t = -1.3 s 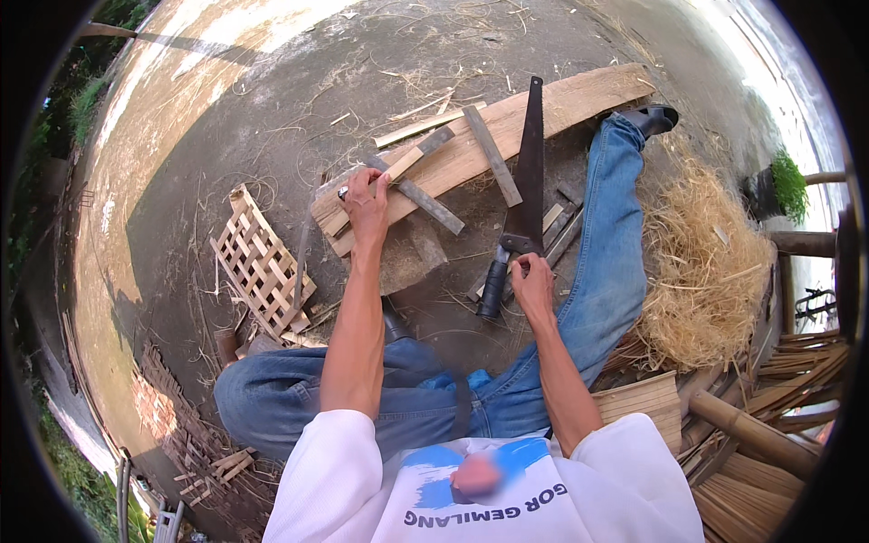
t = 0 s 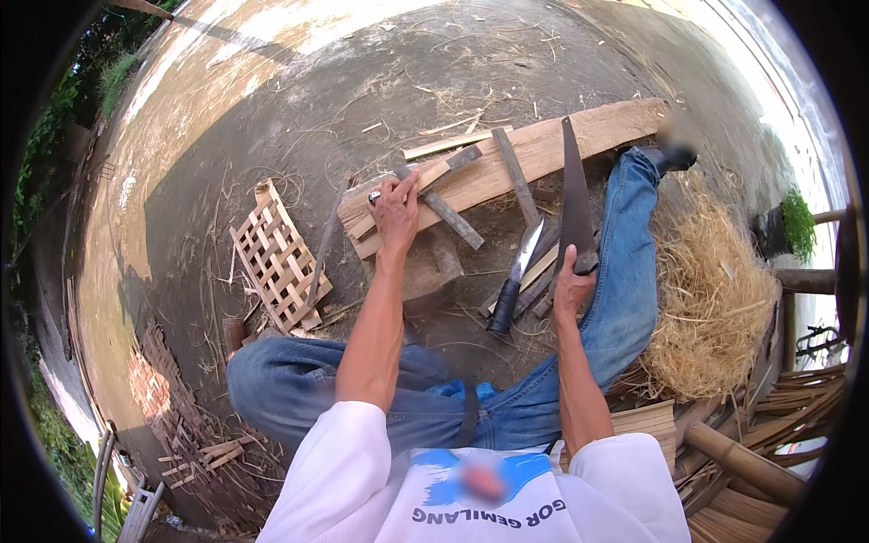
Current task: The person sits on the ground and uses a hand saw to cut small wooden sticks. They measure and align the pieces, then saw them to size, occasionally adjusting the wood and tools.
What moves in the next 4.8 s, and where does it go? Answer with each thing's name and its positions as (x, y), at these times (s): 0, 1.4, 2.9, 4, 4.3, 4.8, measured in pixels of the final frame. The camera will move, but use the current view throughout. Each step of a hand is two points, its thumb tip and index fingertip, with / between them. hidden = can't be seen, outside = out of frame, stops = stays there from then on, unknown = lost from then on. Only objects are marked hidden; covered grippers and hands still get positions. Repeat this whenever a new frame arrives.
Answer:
hand saw: (576, 204) (485, 214) (458, 173) (460, 175) (460, 176) (472, 205)
thick dark gray bamboo stick: (424, 181) (419, 182) (424, 186) (413, 199) stops
thin pale bamboo strip: (414, 185) (416, 185) (419, 192) (362, 179) stops
left hand: (418, 187)/(414, 174) (420, 195)/(414, 181) (425, 194)/(419, 180) (438, 182)/(427, 174) (443, 190)/(430, 178) (445, 190)/(432, 180)
right hand: (569, 250)/(578, 253) (520, 269)/(520, 250) (489, 221)/(489, 206) (484, 227)/(488, 213) (485, 224)/(486, 208) (505, 263)/(504, 243)

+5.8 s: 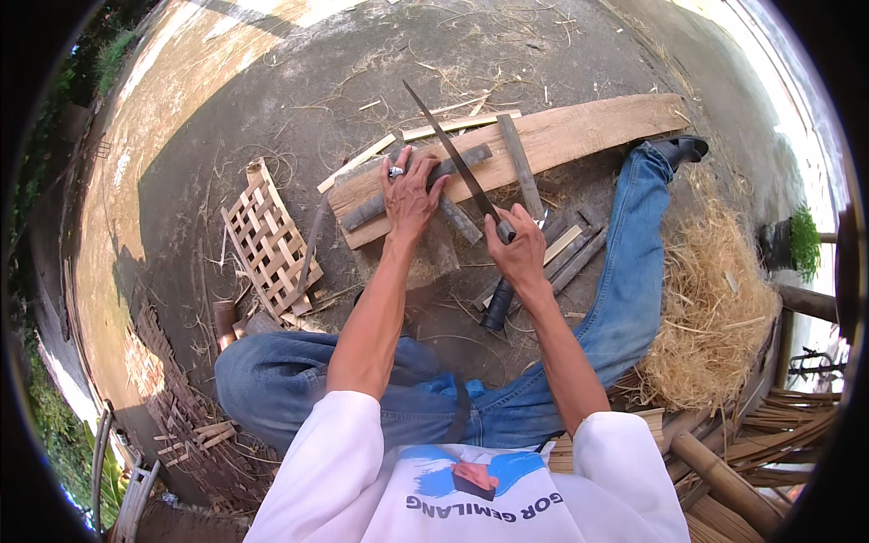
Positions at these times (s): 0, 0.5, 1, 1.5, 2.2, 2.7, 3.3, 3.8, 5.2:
hand saw: (462, 166) (462, 174) (474, 194) (489, 227) (467, 173) (477, 199) (483, 212) (477, 203) (472, 183)
right hand: (493, 223)/(494, 203) (502, 230)/(502, 212) (512, 255)/(513, 236) (519, 295)/(520, 278) (498, 234)/(500, 219) (507, 265)/(509, 251) (511, 273)/(512, 258) (509, 265)/(511, 251) (500, 245)/(502, 234)

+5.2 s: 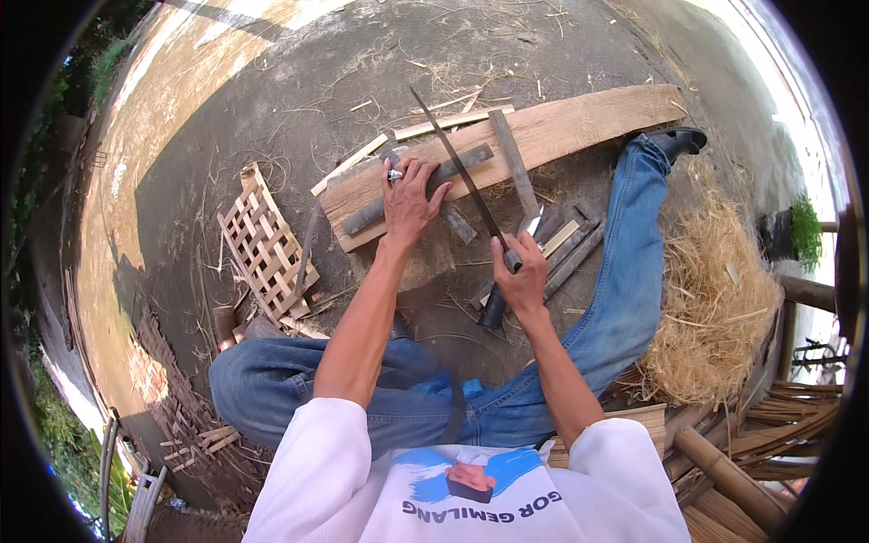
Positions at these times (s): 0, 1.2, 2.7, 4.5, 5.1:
hand saw: (467, 179) (465, 201) (455, 171) (468, 183) (483, 216)
left hand: (447, 180)/(434, 164) (436, 154)/(427, 166) (441, 156)/(433, 165) (437, 157)/(429, 173) (433, 152)/(425, 167)
right hand: (497, 242)/(499, 231) (509, 275)/(510, 257) (493, 242)/(496, 229) (504, 262)/(507, 252) (515, 283)/(518, 272)

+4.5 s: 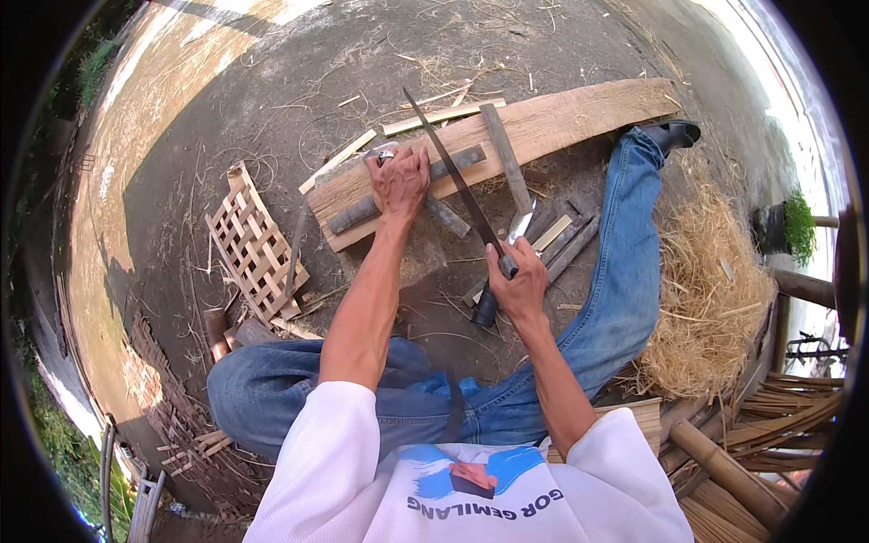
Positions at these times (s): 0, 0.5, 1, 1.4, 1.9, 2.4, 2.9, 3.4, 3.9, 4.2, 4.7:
hand saw: (460, 183) (475, 217) (479, 204) (484, 219) (570, 208) (540, 220) stops
thick dark gray bamboo stick: (406, 187) (403, 188) (401, 183) (382, 193) stops
gray bamboo slat with pale underside: (430, 204) (430, 204) (430, 204) (430, 204) (430, 204) (430, 204) (453, 190) (522, 213) (480, 265) (484, 255) (454, 245)
left hand: (427, 153)/(419, 169) (422, 148)/(415, 163) (417, 143)/(410, 158) (414, 142)/(406, 161) (398, 133)/(395, 146) (401, 191)/(377, 178) stops
right hand: (496, 259)/(499, 249) (508, 281)/(510, 269) (508, 265)/(511, 256) (513, 283)/(516, 276) (553, 254)/(570, 236) (472, 242)/(495, 213) (483, 216)/(490, 215) (507, 244)/(504, 249) (460, 290)/(463, 293) (454, 280)/(470, 271) (446, 273)/(445, 274)

